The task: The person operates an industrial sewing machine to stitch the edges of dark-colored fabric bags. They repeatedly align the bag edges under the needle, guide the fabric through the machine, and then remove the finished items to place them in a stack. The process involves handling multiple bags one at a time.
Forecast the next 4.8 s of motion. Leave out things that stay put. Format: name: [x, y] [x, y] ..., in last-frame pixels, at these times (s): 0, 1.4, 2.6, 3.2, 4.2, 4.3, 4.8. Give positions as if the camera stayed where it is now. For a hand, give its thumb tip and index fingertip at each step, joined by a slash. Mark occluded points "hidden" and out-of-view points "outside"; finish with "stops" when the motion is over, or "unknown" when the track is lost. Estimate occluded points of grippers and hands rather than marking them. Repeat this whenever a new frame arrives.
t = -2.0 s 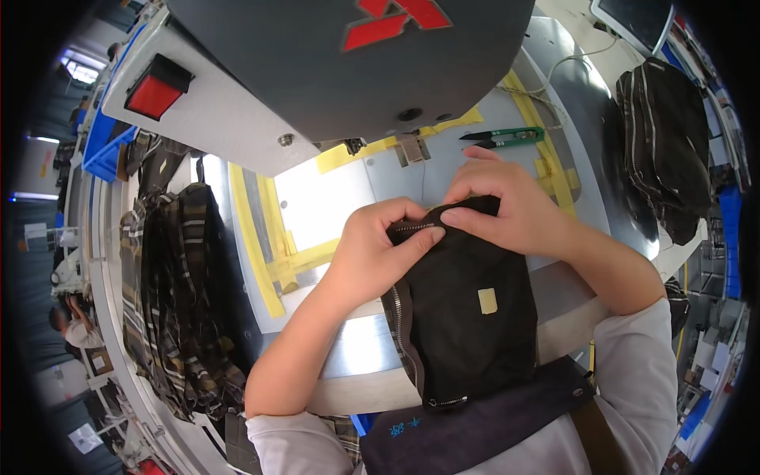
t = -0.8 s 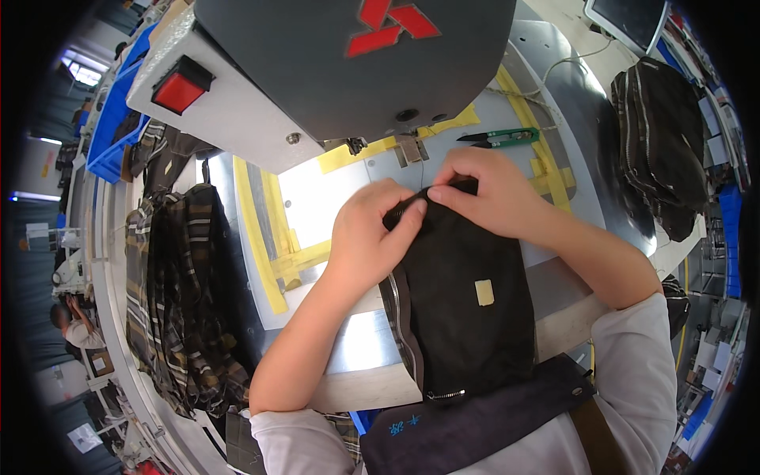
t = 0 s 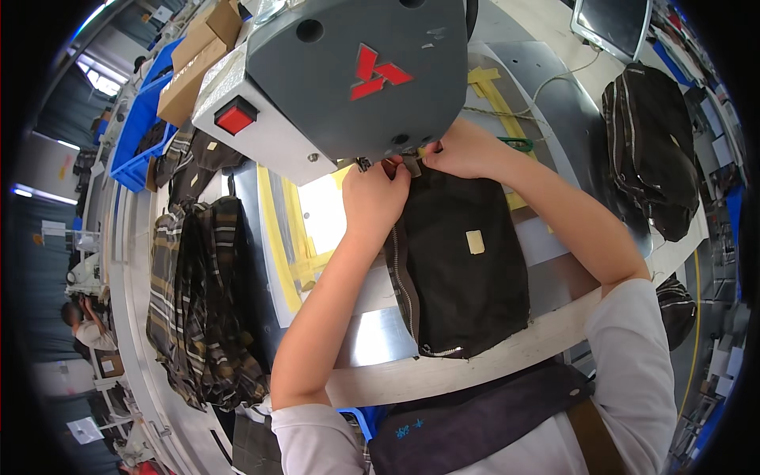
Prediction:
left hand: [400, 168]/[394, 169] [394, 201]/[411, 180] [422, 204]/[420, 174] [426, 214]/[424, 178] [392, 202]/[412, 179] stops
right hand: [432, 160]/[434, 160] [426, 160]/[433, 156] [426, 160]/[428, 153] [442, 179]/[438, 170] [443, 185]/[440, 174] stops

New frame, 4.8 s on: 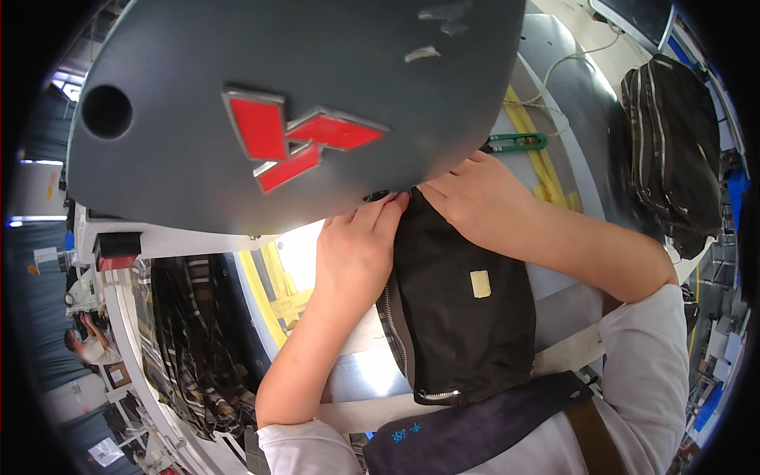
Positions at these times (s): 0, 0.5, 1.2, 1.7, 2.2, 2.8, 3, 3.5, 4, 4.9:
black zippered fabric bag: [458, 298] [460, 299] [460, 298] [457, 286] [456, 287] [458, 299] [458, 298] [456, 295] [453, 286] [481, 339]
left hand: [379, 223]/[400, 197] [379, 222]/[400, 196] [379, 221]/[399, 196] [376, 203]/[391, 186] [376, 210]/[393, 187] [378, 231]/[410, 201] [378, 228]/[410, 197] [376, 222]/[405, 196] [375, 211]/[397, 194] [419, 264]/[408, 239]
right hand: [442, 203]/[437, 190] [444, 200]/[438, 187] [442, 198]/[435, 183] [440, 184]/[428, 165] [440, 184]/[431, 167] [445, 200]/[433, 180] [445, 197]/[434, 178] [442, 193]/[432, 173] [439, 184]/[427, 165] [460, 269]/[444, 266]

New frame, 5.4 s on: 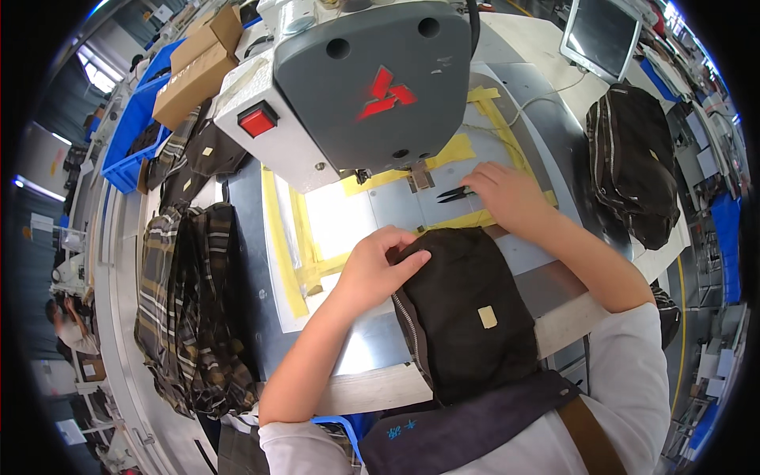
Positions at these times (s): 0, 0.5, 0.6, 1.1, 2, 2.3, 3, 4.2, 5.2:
black zippered fabric bag: [467, 313] [461, 314] [461, 314] [465, 315] [465, 308] [447, 312] [449, 317] [638, 144] [638, 144]
green thread snips: [464, 191] [429, 204] [426, 205] [519, 171] stops
left hand: [421, 257]/[414, 247] [423, 257]/[416, 252] [424, 258]/[418, 252] [431, 264]/[426, 243] [429, 264]/[419, 258] [407, 251]/[411, 239] [403, 270]/[415, 251] [425, 252]/[432, 234] [84, 329]/[90, 320]
right hand: [474, 200]/[468, 188] [438, 214]/[442, 195] [436, 218]/[444, 198] [445, 242]/[448, 233] [436, 238]/[443, 240] [442, 256]/[439, 242] [450, 275]/[450, 270] [621, 170]/[618, 159] [508, 213]/[494, 190]

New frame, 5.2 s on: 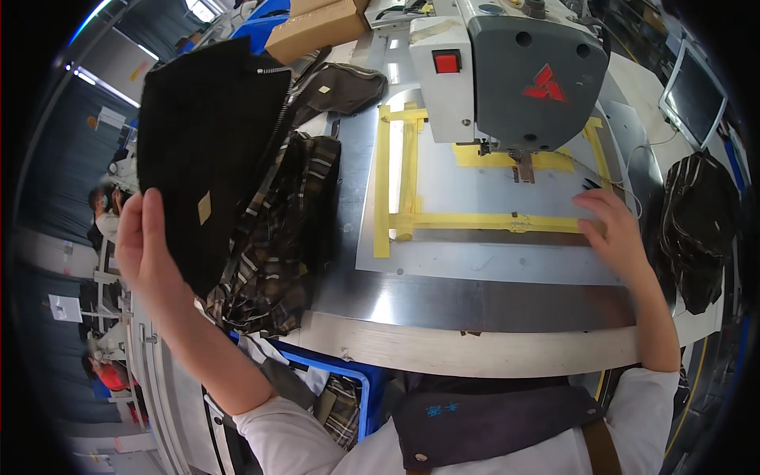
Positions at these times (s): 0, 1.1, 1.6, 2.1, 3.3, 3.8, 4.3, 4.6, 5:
black zippered fabric bag: [209, 154] [509, 300] [516, 279] [498, 294] [483, 288] [489, 282] [490, 284] [496, 289] [488, 284]
left hand: [154, 193]/[164, 189] [505, 228]/[502, 215] [495, 206]/[486, 194] [497, 218]/[492, 208] [500, 225]/[505, 215] [503, 219]/[507, 216] [496, 215]/[497, 207] [496, 215]/[495, 206] [493, 216]/[503, 205]
right hand: [585, 228]/[580, 203] [507, 242]/[508, 249] [525, 202]/[519, 203] [516, 220]/[519, 215] [517, 226]/[520, 219] [516, 203]/[516, 204] [518, 215]/[517, 210] stops

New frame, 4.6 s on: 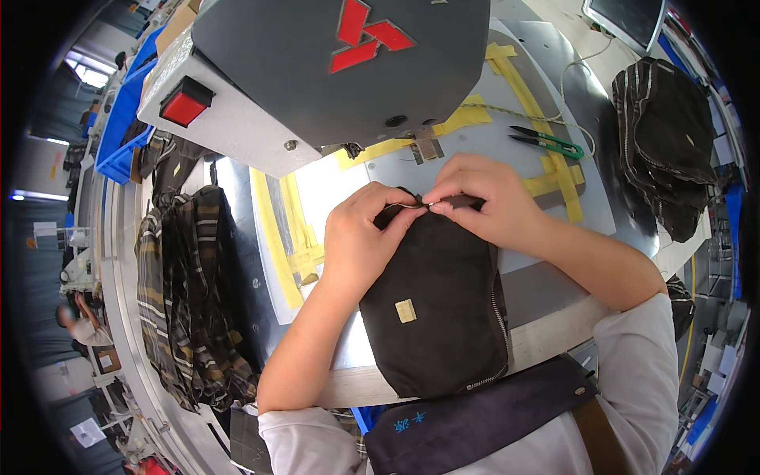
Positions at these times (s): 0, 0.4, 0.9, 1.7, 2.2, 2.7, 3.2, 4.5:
left hand: [410, 211]/[405, 201] [407, 213]/[412, 200] [425, 222]/[417, 214] [427, 217]/[419, 209] [414, 218]/[418, 211] [421, 218]/[413, 209] [413, 217]/[409, 209] [420, 218]/[410, 212]

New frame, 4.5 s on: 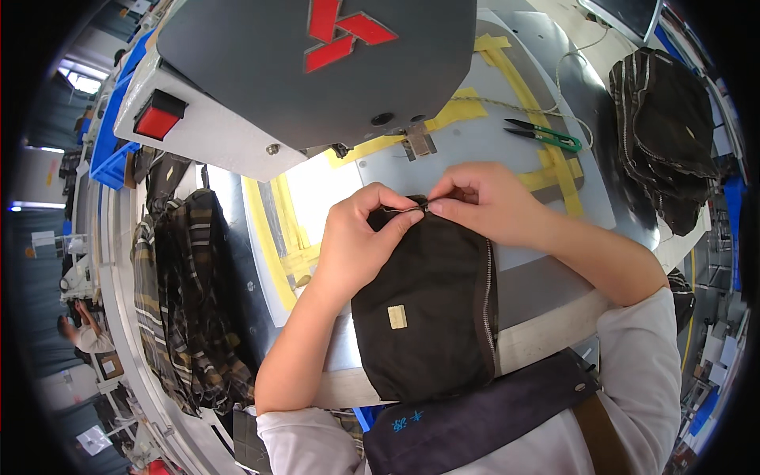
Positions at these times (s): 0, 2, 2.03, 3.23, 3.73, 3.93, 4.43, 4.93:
black zippered fabric bag: [425, 306] [435, 306] [435, 307] [435, 306] [435, 302] [436, 300] [445, 295] [449, 275]
left hand: [415, 215]/[405, 210] [418, 211]/[408, 206] [417, 211]/[408, 206] [416, 209]/[407, 201] [414, 205]/[406, 197] [412, 200]/[404, 195] [410, 188]/[404, 187] [409, 170]/[399, 167]
right hand: [433, 210]/[434, 207] [428, 203]/[433, 199] [428, 202]/[432, 199] [429, 203]/[432, 195] [432, 208]/[434, 195] [431, 205]/[435, 193] [433, 195]/[440, 186] [436, 159]/[442, 152]

